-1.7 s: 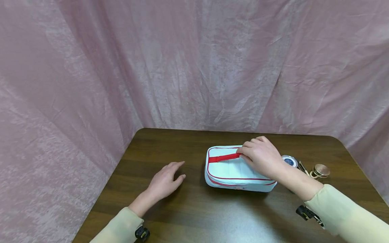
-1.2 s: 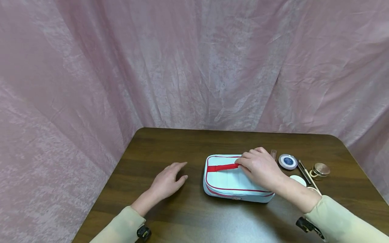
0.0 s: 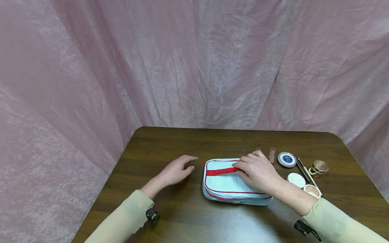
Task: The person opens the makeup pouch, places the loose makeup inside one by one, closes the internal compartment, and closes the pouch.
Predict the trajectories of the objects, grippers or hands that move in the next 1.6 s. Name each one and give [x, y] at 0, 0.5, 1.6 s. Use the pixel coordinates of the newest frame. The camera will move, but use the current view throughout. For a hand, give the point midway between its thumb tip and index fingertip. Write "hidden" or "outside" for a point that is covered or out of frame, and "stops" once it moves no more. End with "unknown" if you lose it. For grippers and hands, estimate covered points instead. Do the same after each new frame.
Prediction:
left hand: [194, 162] [204, 159] [209, 160]

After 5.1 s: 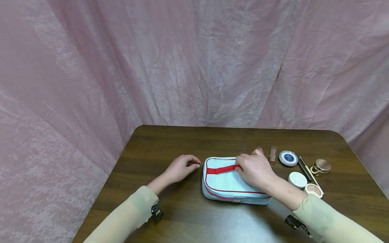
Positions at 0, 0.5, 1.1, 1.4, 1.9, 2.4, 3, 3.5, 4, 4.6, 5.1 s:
left hand: [198, 165] [197, 167] [195, 170] [195, 172] [195, 175] [194, 178] [195, 181] [196, 186] [199, 190] [202, 192] [207, 194]

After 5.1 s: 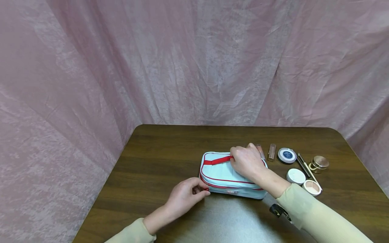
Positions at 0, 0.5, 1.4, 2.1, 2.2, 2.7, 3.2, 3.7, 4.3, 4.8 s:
left hand: [207, 191] [210, 191] [220, 193] [227, 197] [226, 196] [228, 197] [234, 198] [227, 192] [210, 159] [211, 150]
right hand: [232, 158] [231, 157] [231, 156] [230, 156] [230, 156] [230, 157] [229, 157] [227, 155] [237, 150] [242, 163]

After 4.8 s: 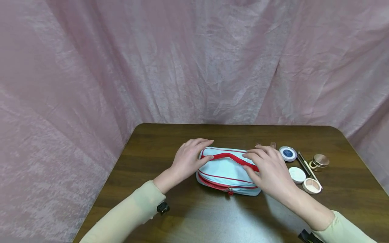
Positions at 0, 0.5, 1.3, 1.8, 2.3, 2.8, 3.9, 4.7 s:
light blue makeup pouch with red handle: [230, 171] [230, 171] [231, 171] [229, 166] [229, 166] [229, 165] [225, 167] [221, 167]
left hand: [211, 149] [219, 148] [228, 155] [224, 150] [225, 151] [225, 151] [221, 158] [217, 158]
right hand: [242, 161] [244, 178] [234, 200] [236, 188] [231, 185] [229, 185] [241, 183] [254, 179]

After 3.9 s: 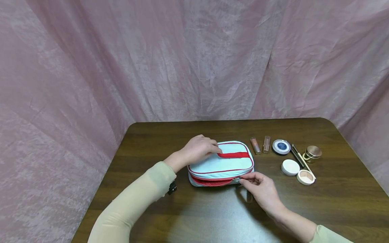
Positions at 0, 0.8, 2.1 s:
right hand: [238, 178] [250, 174] [251, 155]

